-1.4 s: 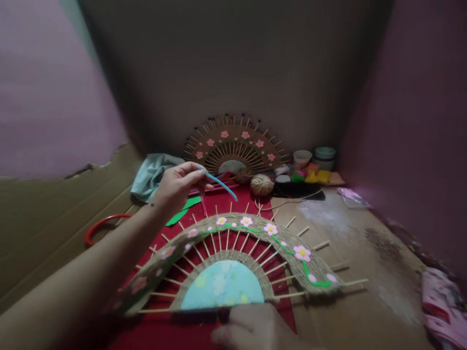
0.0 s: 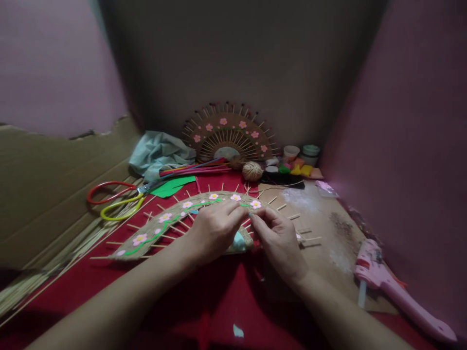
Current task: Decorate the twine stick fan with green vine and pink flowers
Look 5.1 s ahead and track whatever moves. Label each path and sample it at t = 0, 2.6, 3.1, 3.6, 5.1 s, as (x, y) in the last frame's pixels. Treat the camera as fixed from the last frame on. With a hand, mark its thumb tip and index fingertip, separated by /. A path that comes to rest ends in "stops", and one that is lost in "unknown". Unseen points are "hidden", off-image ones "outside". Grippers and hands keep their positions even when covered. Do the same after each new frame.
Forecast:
twine stick fan with light blue center: (196, 216) (210, 202) (217, 236) (219, 245) (217, 236)
blue pipe cleaner: (196, 213) (131, 223) (104, 238) hidden (212, 297)
left hand: (242, 216)/(244, 217) (142, 194)/(151, 201) (120, 210)/(120, 214) unknown
right hand: (251, 214)/(251, 223) (286, 188)/(284, 190) (249, 291)/(237, 289) (242, 324)/(228, 311) (220, 303)/(223, 280)

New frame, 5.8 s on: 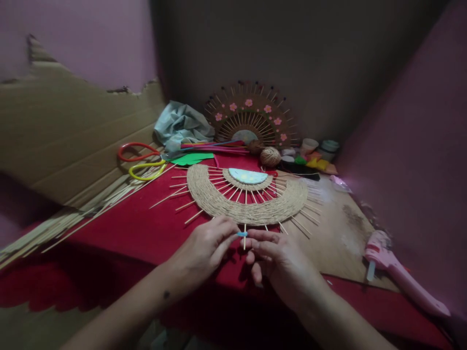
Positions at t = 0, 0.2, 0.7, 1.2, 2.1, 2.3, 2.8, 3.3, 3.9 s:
blue pipe cleaner: (241, 234) (233, 229) (238, 239) (242, 239) hidden hidden hidden hidden hidden
left hand: (236, 234)/(239, 248) (229, 231)/(235, 235) (222, 243)/(226, 248) (227, 238)/(230, 245) (240, 240)/(248, 243) (238, 239)/(250, 244) (243, 235)/(246, 244) (244, 233)/(246, 246) (241, 237)/(244, 245)

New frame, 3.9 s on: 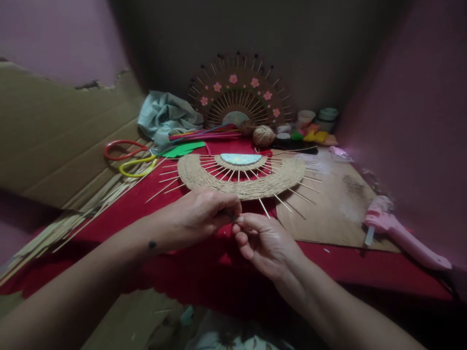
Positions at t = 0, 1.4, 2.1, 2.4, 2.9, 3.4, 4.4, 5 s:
left hand: (231, 219)/(234, 225) (215, 227)/(214, 237) (206, 223)/(207, 227) (201, 226)/(206, 227) (206, 232)/(206, 242) (192, 217)/(195, 222) (219, 241)/(215, 231) (213, 240)/(210, 233)
right hand: (237, 221)/(238, 221) (219, 220)/(222, 219) (207, 215)/(212, 217) (203, 215)/(208, 220) (202, 211)/(208, 215) (205, 214)/(211, 216) (207, 217)/(213, 218) (207, 216)/(214, 218)

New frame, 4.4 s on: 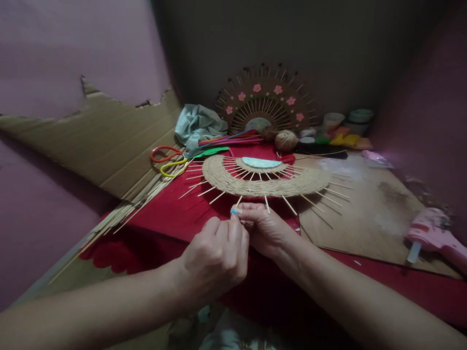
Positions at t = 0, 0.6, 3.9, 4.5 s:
blue pipe cleaner: (235, 211) (235, 211) (251, 244) (263, 254)
scissors with red and yellow handles: (177, 159) (177, 159) (209, 236) (200, 235)
left hand: (243, 236)/(239, 227) (237, 235)/(235, 228) (204, 253)/(204, 248) (203, 239)/(194, 243)
right hand: (233, 212)/(238, 214) (234, 212)/(239, 214) (247, 221)/(243, 198) (253, 228)/(253, 222)

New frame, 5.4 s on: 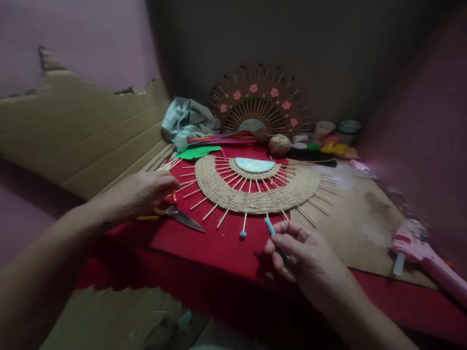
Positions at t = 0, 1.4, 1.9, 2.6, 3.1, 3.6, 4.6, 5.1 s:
blue pipe cleaner: (277, 241) (281, 234) (282, 235) (283, 235) (282, 238) hidden hidden (297, 224)
right hand: (270, 234)/(276, 235) (299, 228)/(298, 234) (300, 224)/(300, 229) (299, 226)/(301, 234) (297, 228)/(301, 231) (297, 227)/(300, 229) (297, 225)/(301, 231) (298, 226)/(297, 227)

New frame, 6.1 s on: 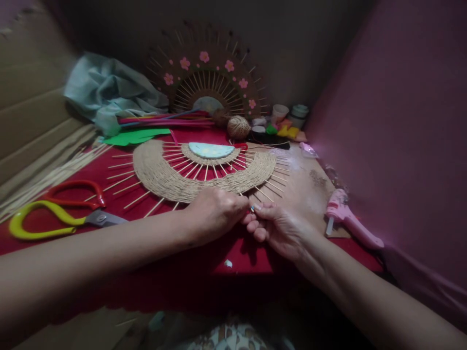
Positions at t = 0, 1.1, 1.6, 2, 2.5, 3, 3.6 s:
blue pipe cleaner: (252, 210) hidden (248, 212) (247, 212) (245, 215) (245, 207) (245, 197)
left hand: (245, 207)/(238, 216) (241, 208)/(245, 210) (240, 206)/(240, 209) (240, 207)/(241, 210) (238, 219)/(238, 226) unknown
right hand: (254, 211)/(254, 208) (247, 209)/(245, 213) (249, 216)/(247, 217) (248, 216)/(249, 217) (243, 218)/(247, 222) (243, 222)/(244, 224) (245, 218)/(248, 220)

